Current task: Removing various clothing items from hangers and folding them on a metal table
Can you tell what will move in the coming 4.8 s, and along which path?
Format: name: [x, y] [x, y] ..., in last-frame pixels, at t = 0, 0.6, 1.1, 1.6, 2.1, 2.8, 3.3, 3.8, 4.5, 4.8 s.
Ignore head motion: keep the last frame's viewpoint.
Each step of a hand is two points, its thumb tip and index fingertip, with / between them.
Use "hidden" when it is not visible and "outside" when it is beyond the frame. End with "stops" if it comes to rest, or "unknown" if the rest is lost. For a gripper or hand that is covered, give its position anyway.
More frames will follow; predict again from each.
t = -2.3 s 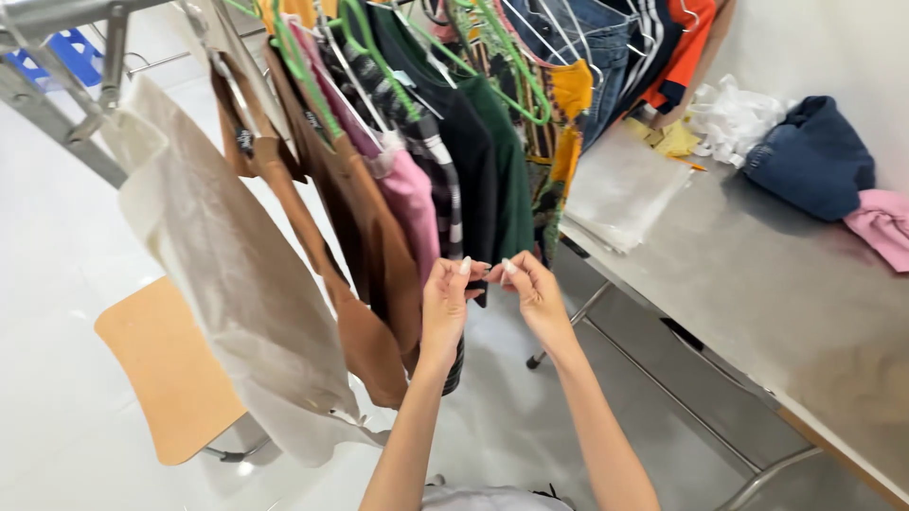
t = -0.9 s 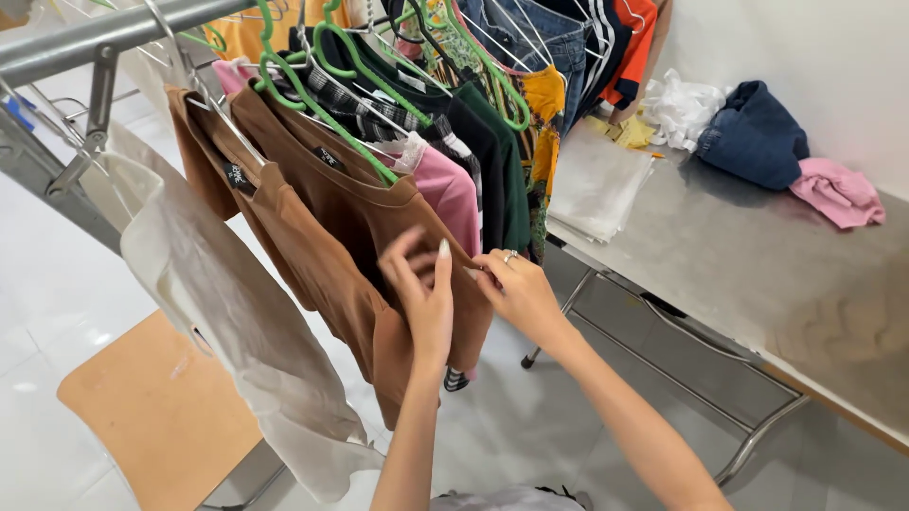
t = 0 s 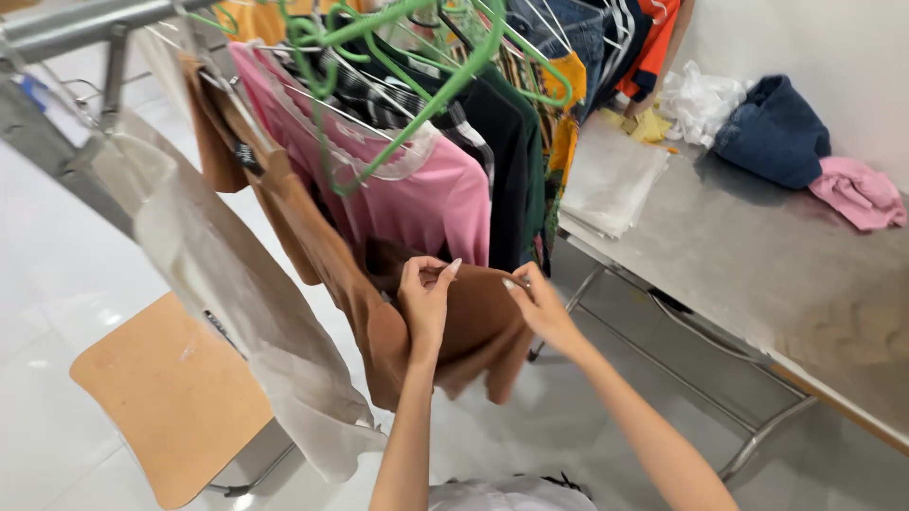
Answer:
brown T-shirt: [472, 324] [664, 395] [852, 425] [891, 443] outside outside outside [843, 396] outside [899, 369]
left hand: [457, 262]/[441, 267] [689, 340]/[683, 321] [819, 365]/[809, 352] [777, 334]/[760, 319] outside outside/[908, 313] outside [831, 304]/[807, 302] [867, 362]/outside outside
right hand: [512, 285]/[511, 280] [684, 356]/[679, 353] outside outside outside/[903, 375] outside outside outside/[880, 364] outside [878, 363]/outside

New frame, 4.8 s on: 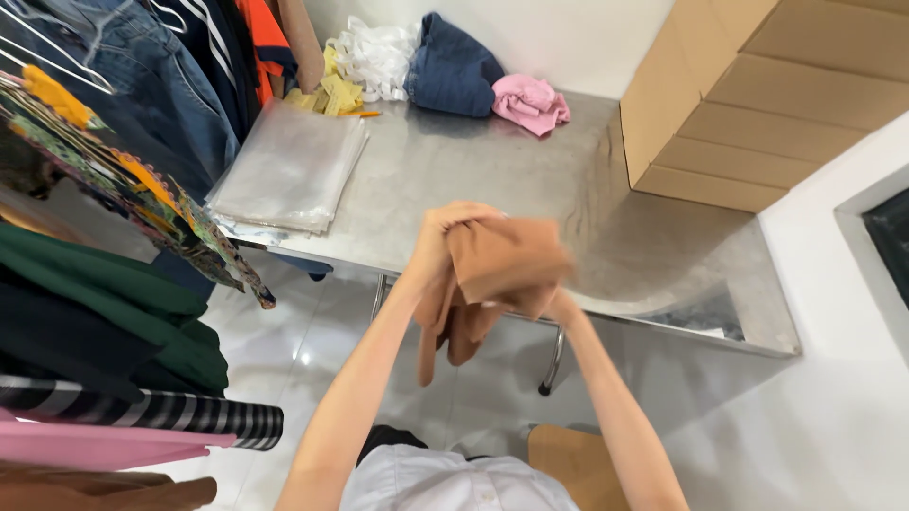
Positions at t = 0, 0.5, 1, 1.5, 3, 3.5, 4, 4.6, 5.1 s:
brown T-shirt: [494, 273] [505, 268] [476, 278] [485, 274] [538, 159] [539, 78] [532, 68] stops
left hand: [492, 232]/[504, 220] [421, 257]/[422, 263] [452, 232]/[512, 261] [503, 269]/[484, 251] [530, 152]/[517, 152] [539, 60]/[525, 62] [509, 83]/[504, 94] [464, 88]/[473, 92] [309, 251]/[329, 247]
right hand: [504, 265]/[538, 209] [521, 220]/[529, 196] [514, 272]/[495, 261] [510, 312]/[540, 252] [551, 152]/[572, 137] [550, 82]/[574, 96] [548, 115]/[548, 120] [632, 119]/[634, 111] [536, 193]/[525, 214]

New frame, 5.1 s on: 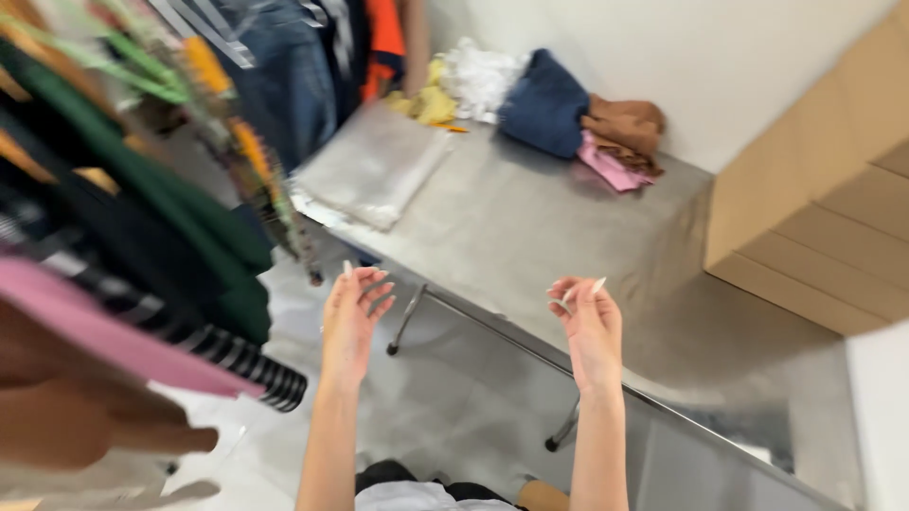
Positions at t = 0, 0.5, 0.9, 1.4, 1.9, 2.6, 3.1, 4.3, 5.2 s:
black printed T-shirt: [121, 248] [121, 248] [121, 248] [121, 248] [72, 148] [154, 199] [247, 282] [395, 434] [471, 457]
left hand: [349, 271]/[370, 271] [250, 330]/[257, 349] [96, 330]/[104, 347] [37, 258]/[69, 236] [132, 178]/[134, 173] [109, 130]/[77, 130] [184, 201]/[185, 215] [403, 372]/[417, 365] [481, 454]/[480, 420]
right hand: [588, 279]/[570, 297] [315, 313]/[309, 331] [158, 319]/[158, 329] [86, 175]/[93, 156] [91, 131]/[111, 123] [182, 184]/[182, 177] [214, 244]/[229, 226] [435, 399]/[446, 399] [505, 434]/[487, 421]

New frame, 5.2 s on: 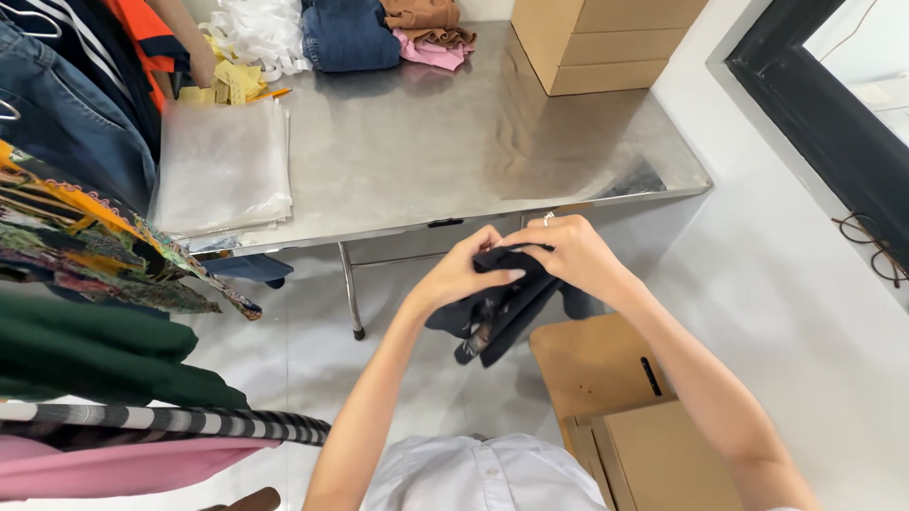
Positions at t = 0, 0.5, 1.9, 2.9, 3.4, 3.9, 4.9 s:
black printed T-shirt: [504, 298] [519, 289] [462, 302] [388, 292] [357, 278] [381, 296] [414, 235]
left hand: [515, 276]/[498, 260] [423, 250]/[411, 236] [454, 228]/[466, 239] [385, 239]/[375, 217] [362, 235]/[347, 220] [363, 226]/[346, 229] [374, 238]/[354, 227]
right hand: [522, 249]/[506, 249] [624, 221]/[626, 217] [448, 260]/[457, 260] [503, 241]/[500, 248] [375, 274]/[395, 243] [399, 264]/[408, 260] [431, 192]/[396, 216]

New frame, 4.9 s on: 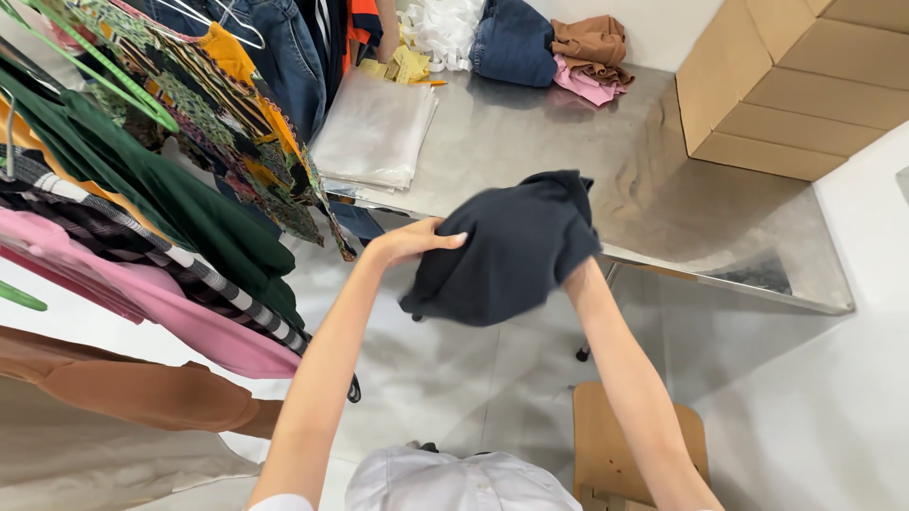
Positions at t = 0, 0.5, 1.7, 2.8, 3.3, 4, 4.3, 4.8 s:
black printed T-shirt: [508, 248] [498, 296] [491, 304] [489, 279] [502, 303] [611, 193] [572, 125] [572, 128]
left hand: [473, 238]/[456, 222] [502, 217]/[500, 225] [458, 238]/[501, 261] [449, 240]/[485, 280] [467, 253]/[476, 273] [531, 183]/[532, 223] [535, 85]/[554, 114] [556, 105]/[548, 102]
right hand: [538, 215]/[497, 226] [515, 261]/[530, 242] [532, 269]/[527, 271] [505, 295]/[518, 256] [533, 279]/[515, 291] [621, 203]/[645, 192] [592, 143]/[580, 147] [589, 124]/[577, 136]

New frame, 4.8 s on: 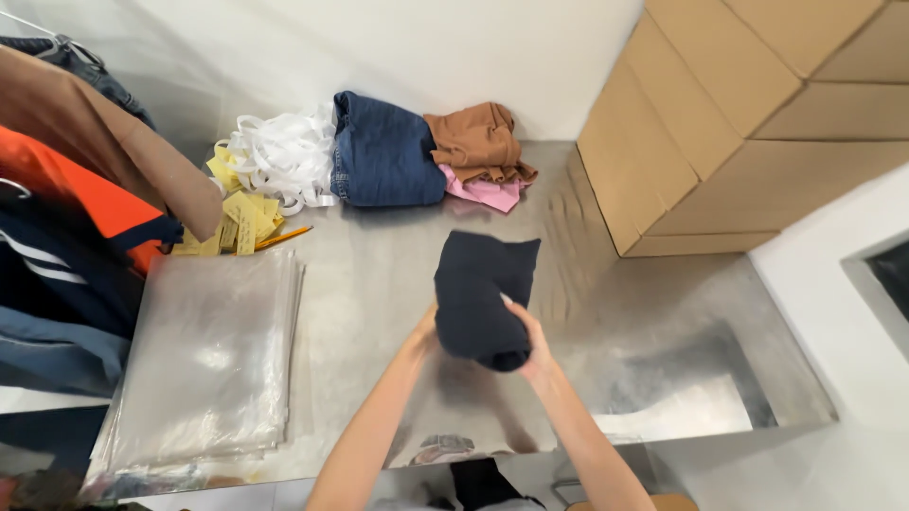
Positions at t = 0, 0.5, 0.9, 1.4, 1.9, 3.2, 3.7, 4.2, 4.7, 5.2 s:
black printed T-shirt: [483, 298] [489, 127] [493, 121] [494, 134] stops
left hand: [455, 263]/[444, 252] [429, 237]/[436, 242] [410, 265]/[419, 267] [363, 285]/[375, 282] outside outside outside outside outside outside
right hand: [503, 298]/[492, 301] [495, 137]/[496, 168] [467, 146]/[475, 119] [464, 168]/[464, 154] outside outside outside outside outside outside

